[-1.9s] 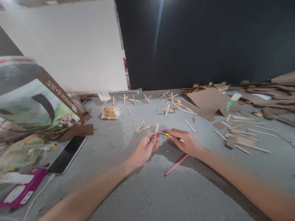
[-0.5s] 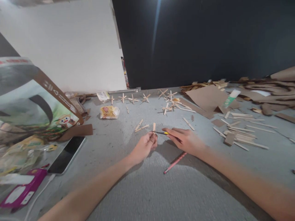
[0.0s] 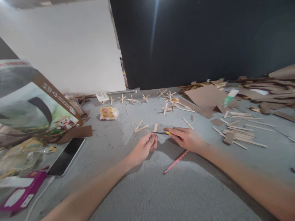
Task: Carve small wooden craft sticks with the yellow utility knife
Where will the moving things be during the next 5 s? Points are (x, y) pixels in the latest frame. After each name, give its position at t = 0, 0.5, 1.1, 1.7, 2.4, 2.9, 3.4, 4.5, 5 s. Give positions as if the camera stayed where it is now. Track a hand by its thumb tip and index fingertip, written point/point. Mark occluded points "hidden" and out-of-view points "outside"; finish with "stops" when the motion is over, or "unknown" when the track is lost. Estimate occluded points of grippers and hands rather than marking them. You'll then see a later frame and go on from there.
left hand: (157, 134)/(155, 143) (157, 133)/(154, 143) (156, 132)/(153, 141) (156, 132)/(153, 141) (155, 132)/(152, 141) (154, 133)/(153, 142) (157, 133)/(155, 143) (158, 136)/(157, 138) (160, 138)/(158, 137)
right hand: (169, 136)/(162, 132) (168, 135)/(161, 131) (167, 135)/(160, 130) (167, 135)/(160, 130) (166, 135)/(159, 130) (167, 136)/(160, 130) (167, 136)/(159, 132) (167, 133)/(170, 143) (164, 134)/(165, 136)

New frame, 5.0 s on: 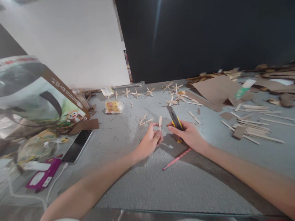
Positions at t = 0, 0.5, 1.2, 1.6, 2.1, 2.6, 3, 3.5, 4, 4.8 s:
yellow and black utility knife: (176, 122) (173, 126) (177, 124) (170, 124) (169, 125) (167, 126) (167, 127) (167, 128) stops
small wooden craft stick: (160, 124) (164, 134) (154, 124) (155, 127) (155, 128) (155, 127) (156, 128) (157, 128) (158, 129) (160, 131)
left hand: (164, 131)/(161, 130) (168, 136)/(163, 139) (159, 126)/(155, 126) (160, 131)/(155, 119) (159, 131)/(156, 119) (158, 132)/(157, 120) (158, 131)/(158, 122) (158, 132)/(161, 123) (159, 133)/(162, 124) (155, 134)/(163, 129)
right hand: (168, 127)/(169, 129) (166, 132)/(171, 136) (173, 126)/(168, 126) (169, 126)/(164, 125) (168, 127)/(161, 124) (168, 128)/(160, 125) (168, 128)/(161, 126) (168, 129)/(161, 127) (168, 130)/(160, 128) (169, 131)/(160, 129)

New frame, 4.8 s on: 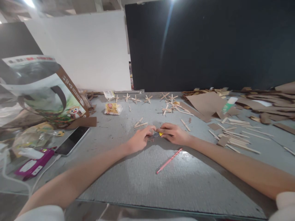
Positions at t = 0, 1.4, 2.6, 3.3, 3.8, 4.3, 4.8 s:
yellow and black utility knife: (160, 134) (160, 134) (162, 130) (161, 131) (162, 130) (164, 124) (165, 124)
small wooden craft stick: (153, 134) (153, 135) (150, 131) (150, 132) (149, 130) (147, 128) (149, 127)
left hand: (149, 137)/(156, 133) (147, 138)/(157, 131) (155, 137)/(153, 126) (153, 138)/(152, 128) (155, 135)/(152, 126) (152, 128)/(146, 124) (152, 129)/(149, 122)
right hand: (161, 135)/(154, 132) (161, 136)/(153, 132) (162, 131)/(158, 130) (161, 132)/(158, 132) (163, 130)/(161, 130) (164, 125)/(162, 124) (166, 126)/(160, 123)

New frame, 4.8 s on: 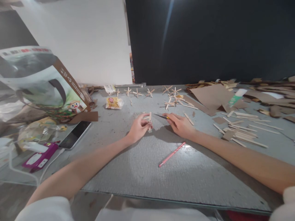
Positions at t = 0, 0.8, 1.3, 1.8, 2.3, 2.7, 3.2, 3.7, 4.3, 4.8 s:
yellow and black utility knife: (167, 118) (164, 123) (163, 122) (162, 125) (160, 126) (161, 123) (160, 125) stops
left hand: (154, 123)/(150, 116) (157, 126)/(150, 116) (156, 125)/(150, 114) (155, 129)/(153, 118) (154, 130)/(155, 119) (155, 127)/(154, 116) (157, 129)/(155, 119) stops
right hand: (168, 120)/(162, 117) (169, 124)/(158, 120) (169, 124)/(157, 121) (167, 126)/(155, 123) (164, 127)/(153, 124) (164, 126)/(155, 123) (163, 127)/(156, 124) (162, 126)/(155, 123) (159, 127)/(155, 131) (163, 126)/(157, 124)

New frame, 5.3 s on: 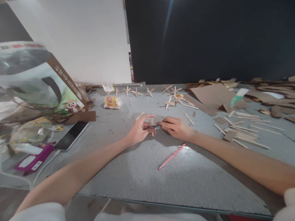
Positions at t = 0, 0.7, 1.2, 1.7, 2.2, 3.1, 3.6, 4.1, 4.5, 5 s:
yellow and black utility knife: (159, 127) (159, 128) (159, 126) (158, 126) (159, 126) (162, 119) (164, 123) (162, 124) stops
right hand: (163, 127)/(156, 126) (162, 128)/(154, 126) (162, 127)/(153, 125) (161, 128)/(153, 125) (162, 129)/(153, 124) (166, 123)/(158, 118) (165, 125)/(161, 123) (164, 126)/(160, 125) stops

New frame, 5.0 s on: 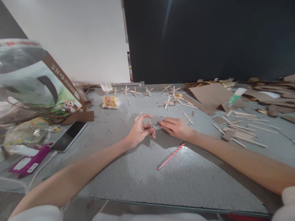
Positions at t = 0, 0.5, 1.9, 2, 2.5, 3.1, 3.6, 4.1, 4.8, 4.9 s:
left hand: (158, 129)/(151, 120) (159, 131)/(153, 121) (158, 132)/(154, 125) (158, 132)/(154, 125) (159, 132)/(154, 125) (159, 133)/(155, 126) (160, 131)/(155, 123) (160, 131)/(155, 122) (158, 131)/(152, 121) (158, 130)/(151, 120)

